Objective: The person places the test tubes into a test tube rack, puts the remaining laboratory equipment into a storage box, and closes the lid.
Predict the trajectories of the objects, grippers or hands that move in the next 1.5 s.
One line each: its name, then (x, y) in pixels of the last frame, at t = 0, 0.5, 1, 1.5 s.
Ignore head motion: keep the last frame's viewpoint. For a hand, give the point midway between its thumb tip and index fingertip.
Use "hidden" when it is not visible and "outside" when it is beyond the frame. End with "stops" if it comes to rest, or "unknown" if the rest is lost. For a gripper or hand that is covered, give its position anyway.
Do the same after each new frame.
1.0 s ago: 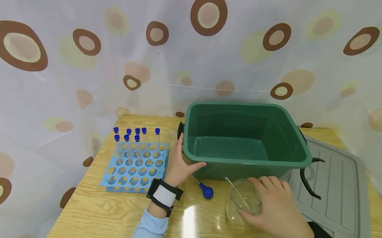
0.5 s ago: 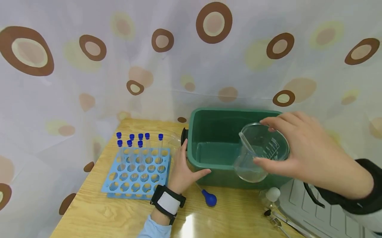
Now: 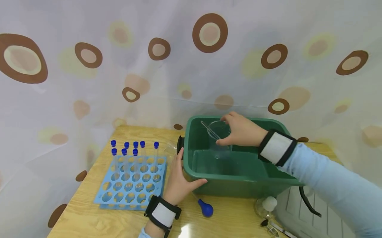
large glass beaker with stirring rod: (220, 139) (204, 147) (198, 148) (201, 148)
right hand: (222, 131) (210, 141) (207, 142) (211, 136)

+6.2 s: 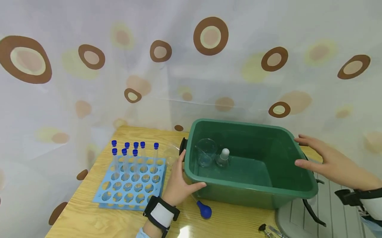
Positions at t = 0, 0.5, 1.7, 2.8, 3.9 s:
small glass beaker: hidden hidden (170, 158) (164, 181) (250, 156)

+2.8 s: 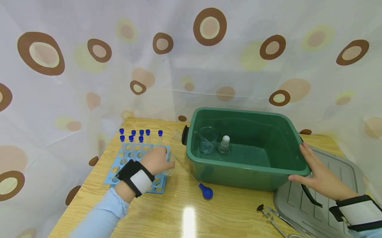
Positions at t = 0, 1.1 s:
small glass beaker: (168, 165) (248, 143)
left hand: (177, 158) (253, 138)

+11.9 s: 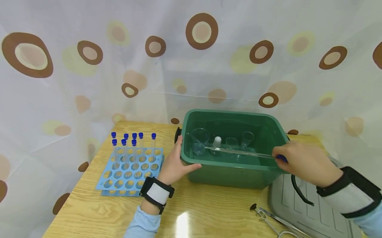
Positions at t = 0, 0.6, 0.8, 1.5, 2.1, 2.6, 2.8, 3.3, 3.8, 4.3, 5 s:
glass pipette with blue bulb: (247, 153) (227, 146) (226, 151) (217, 168) (211, 170) (220, 170) stops
metal ring clamp with black knob: (273, 228) (273, 228) (273, 228) (273, 228) (273, 228) (273, 228) (273, 228) (273, 228) (272, 222) (271, 219) (253, 158)
left hand: (195, 147) (196, 149) (196, 154) (191, 169) stops
right hand: (276, 159) (257, 143) (254, 147) (242, 164) (231, 165) unknown

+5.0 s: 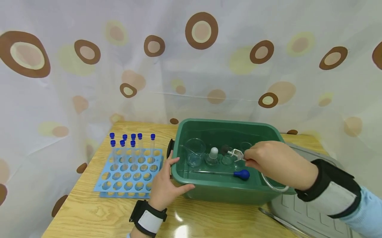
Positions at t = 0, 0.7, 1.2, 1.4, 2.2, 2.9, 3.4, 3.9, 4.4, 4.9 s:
metal ring clamp with black knob: (254, 163) (214, 161) (210, 169) (208, 170) (207, 175) (214, 175) stops
long metal tweezers: (285, 223) (285, 223) (285, 223) (285, 223) (285, 223) (285, 223) (278, 218) (277, 217) (277, 215) (274, 206)
right hand: (250, 166) (216, 161) (212, 163) (211, 165) (212, 170) (275, 205) (265, 213) (264, 214) (262, 209) (257, 204)

